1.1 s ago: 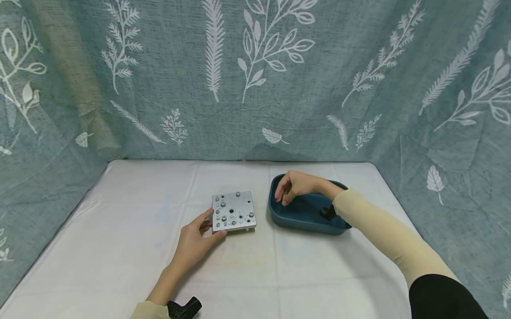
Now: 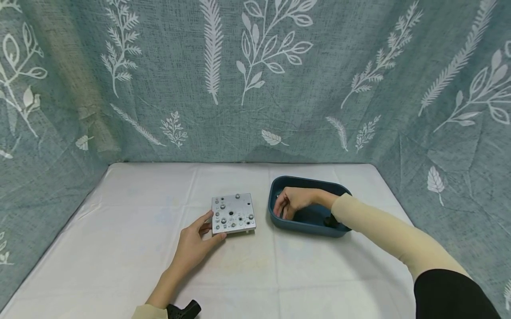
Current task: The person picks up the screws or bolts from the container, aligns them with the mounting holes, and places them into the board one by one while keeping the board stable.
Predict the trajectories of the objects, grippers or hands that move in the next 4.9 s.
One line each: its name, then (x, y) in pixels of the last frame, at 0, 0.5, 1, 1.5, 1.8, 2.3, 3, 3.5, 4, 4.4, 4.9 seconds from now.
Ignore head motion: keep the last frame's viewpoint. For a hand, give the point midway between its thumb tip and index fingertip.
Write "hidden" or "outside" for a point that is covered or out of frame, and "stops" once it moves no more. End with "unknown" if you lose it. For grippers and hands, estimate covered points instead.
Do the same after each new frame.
small silver bolt: hidden hidden hidden hidden hidden (283, 191) (256, 191) (252, 213) (249, 220) stops
right hand: (271, 216) (266, 210) (267, 214) (269, 217) (269, 213) (268, 196) (250, 187) (245, 209) (241, 216) stops

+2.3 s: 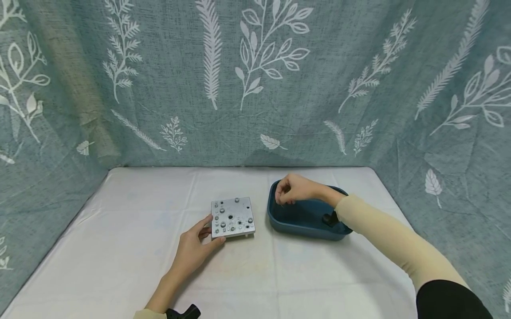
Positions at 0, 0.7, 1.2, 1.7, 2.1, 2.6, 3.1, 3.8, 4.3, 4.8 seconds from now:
small silver bolt: (282, 194) (255, 194) (251, 216) (249, 224) stops
right hand: (267, 199) (249, 190) (244, 212) (240, 219) (240, 221) (238, 222) (262, 188) (268, 195) (268, 202) (267, 202)

